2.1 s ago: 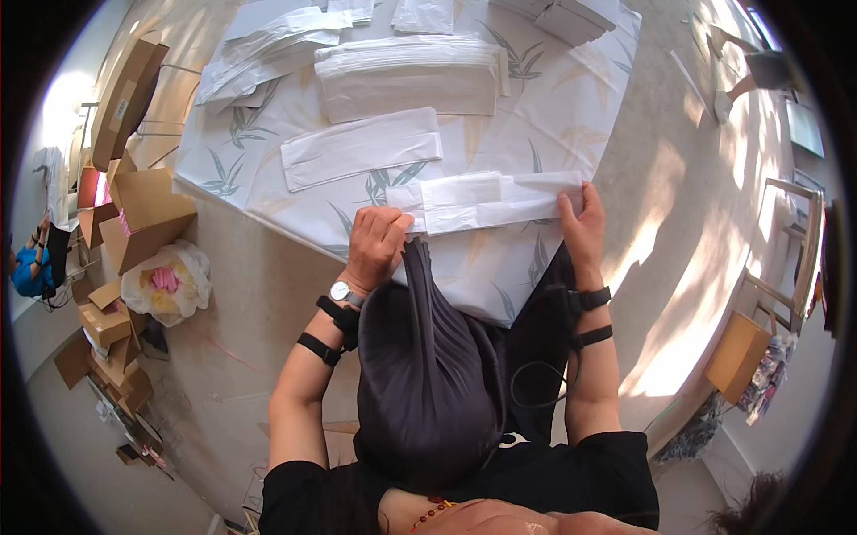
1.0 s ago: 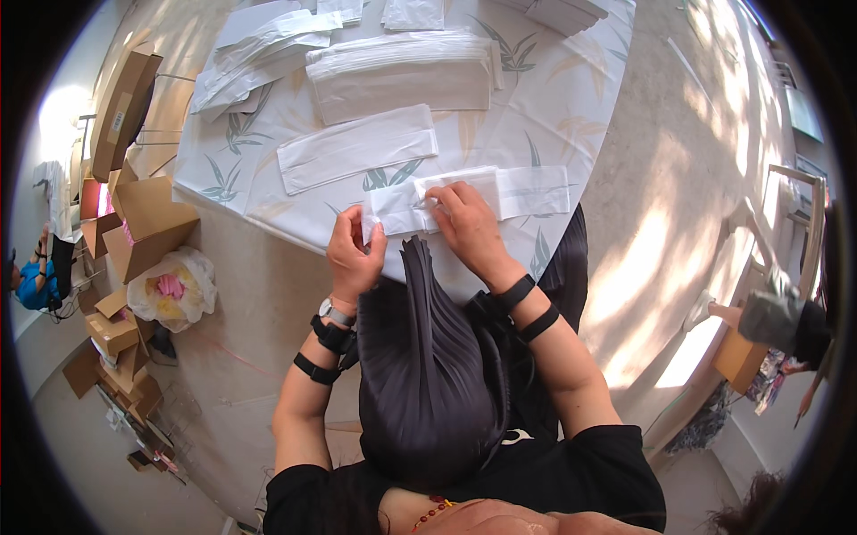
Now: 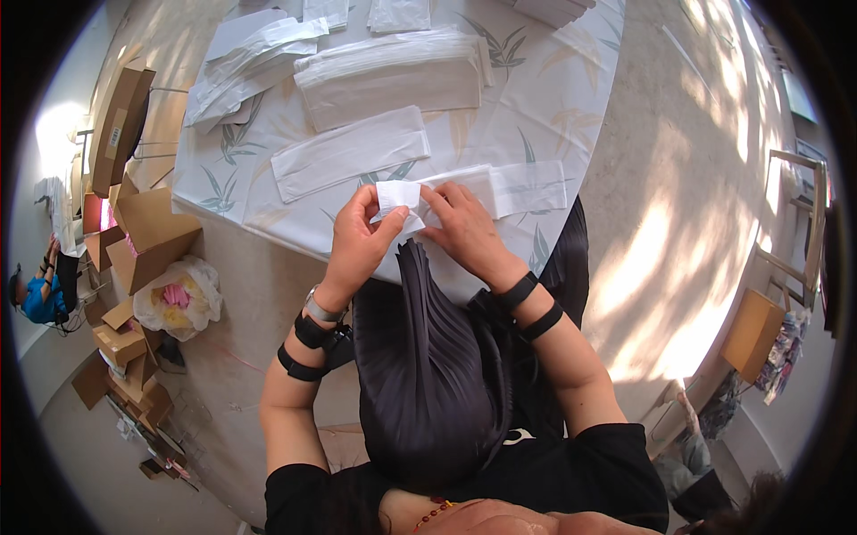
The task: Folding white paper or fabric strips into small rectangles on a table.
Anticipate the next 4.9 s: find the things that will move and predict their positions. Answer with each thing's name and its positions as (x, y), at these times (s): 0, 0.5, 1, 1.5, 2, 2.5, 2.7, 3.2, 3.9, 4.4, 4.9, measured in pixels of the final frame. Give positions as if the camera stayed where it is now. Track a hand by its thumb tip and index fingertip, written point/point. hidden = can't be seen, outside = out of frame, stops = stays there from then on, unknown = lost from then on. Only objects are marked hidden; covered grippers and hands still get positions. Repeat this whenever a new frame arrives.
white paper strip: (351, 152) (351, 152) (351, 152) (351, 152) (351, 152) (351, 152) (351, 152) (351, 152) (367, 144) (347, 165) (375, 180)
left hand: (402, 209)/(399, 196) (441, 208)/(440, 198) (390, 211)/(403, 184) (417, 246)/(438, 209) (415, 247)/(441, 216) (395, 245)/(417, 219) (386, 184)/(391, 170) (400, 160)/(404, 158) (383, 146)/(380, 136) (353, 188)/(351, 177) (386, 209)/(382, 197)
right hand: (426, 230)/(420, 187) (439, 240)/(466, 176) (480, 204)/(485, 177) (480, 200)/(488, 169) (495, 201)/(503, 168) (445, 209)/(442, 195) (446, 205)/(442, 192) (449, 209)/(444, 193) (447, 208)/(445, 194) (445, 212)/(441, 196) (399, 212)/(400, 194)

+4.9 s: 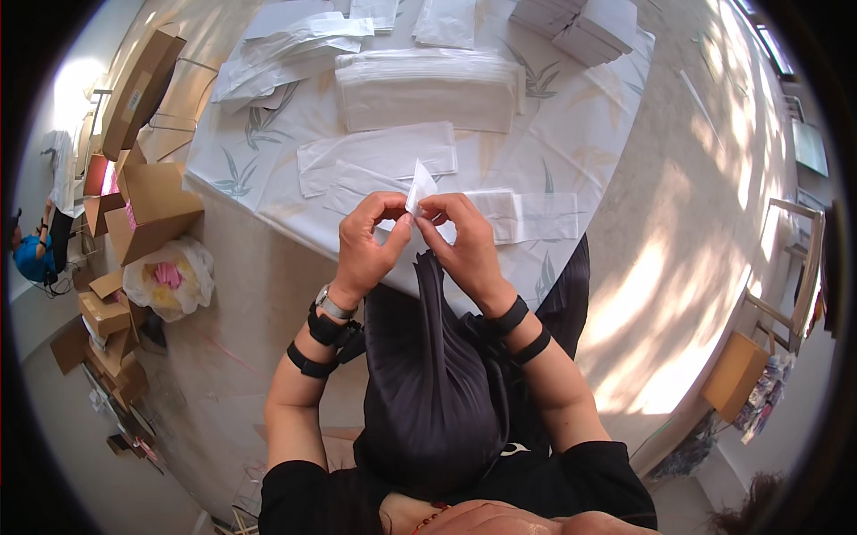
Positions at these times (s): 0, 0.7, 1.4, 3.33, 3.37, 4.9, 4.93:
white paper strip: (399, 189) (393, 191) (393, 191) (401, 203) (402, 203) (440, 219) (441, 219)
left hand: (408, 218)/(406, 205) (408, 219)/(408, 206) (411, 227)/(408, 220) (351, 210)/(326, 194) (349, 210)/(325, 195) (354, 241)/(332, 221) (361, 241)/(346, 220)
right hand: (421, 223)/(425, 206) (419, 225)/(422, 206) (428, 224)/(427, 213) (477, 214)/(477, 212) (477, 215)/(478, 212) (505, 227)/(521, 212) (505, 227)/(521, 211)

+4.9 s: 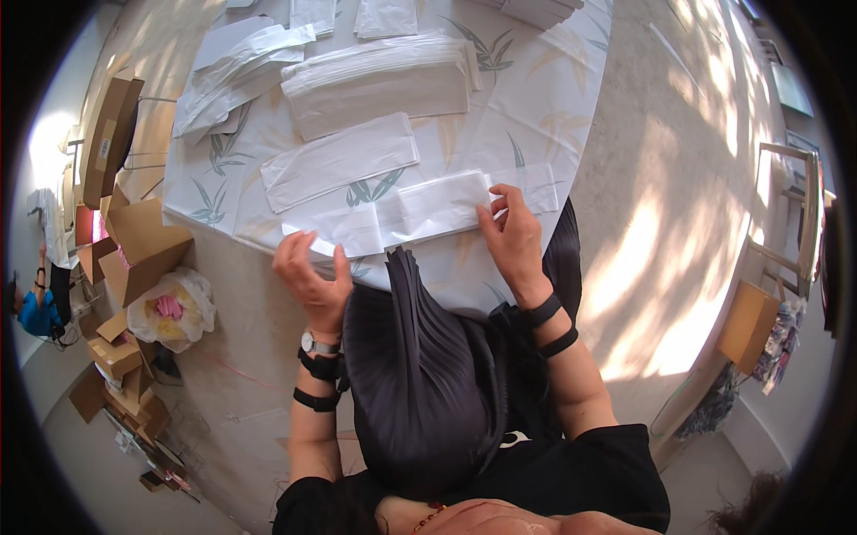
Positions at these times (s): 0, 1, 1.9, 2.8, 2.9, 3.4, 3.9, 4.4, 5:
white paper strip: (533, 190) (533, 190) (514, 192) (512, 194) (511, 193) (466, 206) (450, 204) (444, 206) (441, 207)
white paper strip: (391, 218) (336, 234) stops
left hand: (336, 247)/(315, 230) (431, 227)/(449, 206) (451, 249)/(478, 213) (451, 248)/(478, 213) (451, 247)/(478, 213) (432, 203)/(441, 197) (417, 207)/(415, 213) (415, 213)/(404, 231) (414, 214)/(402, 231)
right hand: (480, 210)/(494, 191) (540, 189)/(557, 175) (547, 189)/(554, 178) (544, 186)/(549, 182) (542, 184)/(549, 179) (455, 232)/(461, 208) (503, 207)/(501, 195) (488, 185)/(485, 174) (485, 187)/(479, 178)

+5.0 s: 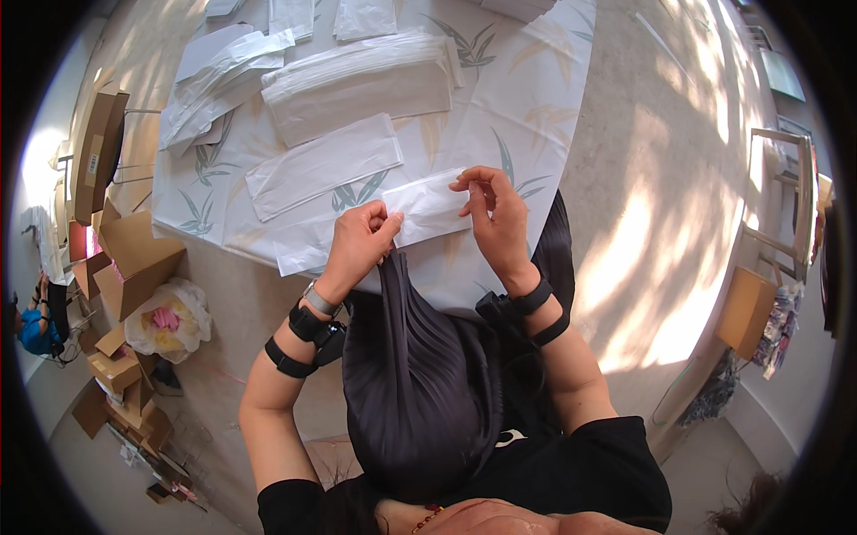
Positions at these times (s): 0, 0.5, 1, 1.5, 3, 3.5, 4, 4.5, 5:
white paper strip: (319, 242) (319, 242) (319, 242) (319, 242) (354, 218) (417, 191) (459, 194) (452, 195) (394, 193)
left hand: (401, 216)/(390, 234) (400, 218)/(388, 232) (418, 254)/(437, 212) (413, 258)/(429, 211) (359, 222)/(346, 198) (375, 254)/(327, 213) (377, 239)/(369, 224) (390, 240)/(370, 214) (397, 241)/(367, 212)
right hand: (471, 186)/(464, 176) (469, 186)/(463, 177) (468, 187)/(463, 177) (468, 192)/(461, 180) (356, 238)/(374, 192) (457, 176)/(460, 163) (531, 182)/(529, 170) (500, 185)/(498, 167) (378, 220)/(371, 189)

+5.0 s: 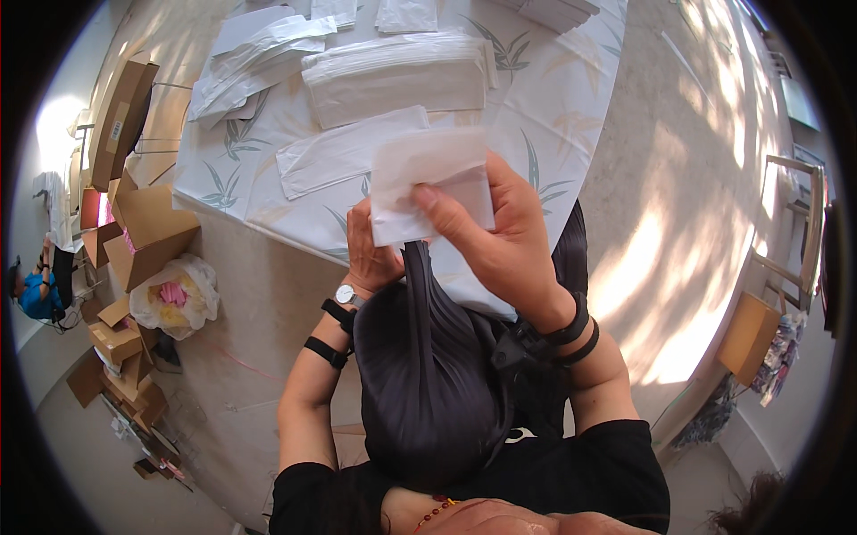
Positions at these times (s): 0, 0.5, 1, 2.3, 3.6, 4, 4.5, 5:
white paper strip: (428, 181) (479, 189) (479, 199) (479, 191) (465, 195) (475, 191) (477, 190) (481, 187)
left hand: (421, 231)/(396, 199) (393, 225)/(383, 213) (393, 236)/(395, 220) (396, 235)/(405, 217) (372, 232)/(371, 216) (399, 229)/(400, 212) (420, 226)/(419, 211) (421, 215)/(421, 217)
right hand: (423, 197)/(417, 168) (545, 186)/(540, 170) (555, 183)/(552, 175) (458, 213)/(449, 196) (432, 225)/(422, 189) (430, 230)/(423, 189) (427, 245)/(436, 170) (427, 220)/(448, 164)

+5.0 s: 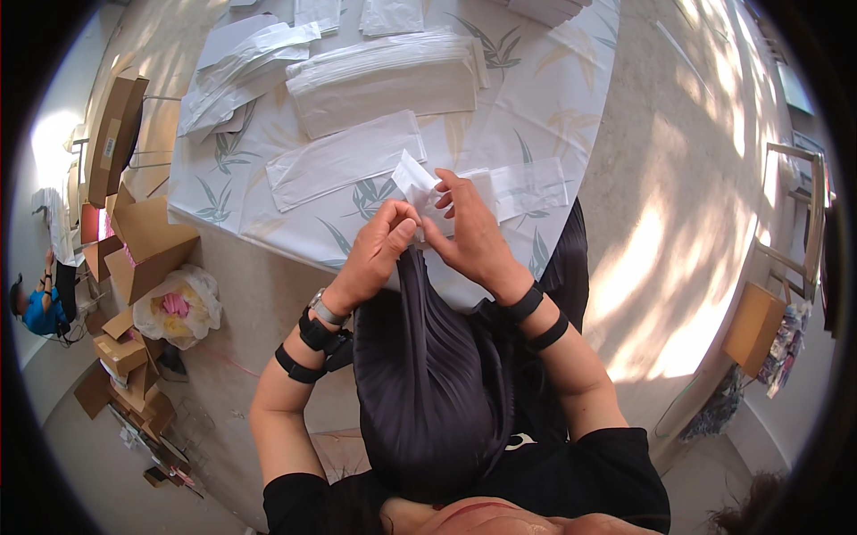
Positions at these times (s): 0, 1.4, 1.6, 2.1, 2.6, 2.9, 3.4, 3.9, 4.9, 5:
left hand: (413, 225)/(414, 226) (422, 251)/(440, 208) (424, 255)/(441, 210) (427, 259)/(439, 210) (430, 242)/(431, 212) (425, 236)/(426, 209) (397, 169)/(393, 153) (397, 154)/(393, 152) stops
right hand: (421, 228)/(441, 169) (485, 197)/(487, 165) (487, 197)/(488, 166) (459, 222)/(453, 206) (463, 236)/(457, 214) (459, 231)/(453, 213) (435, 220)/(440, 210) stops

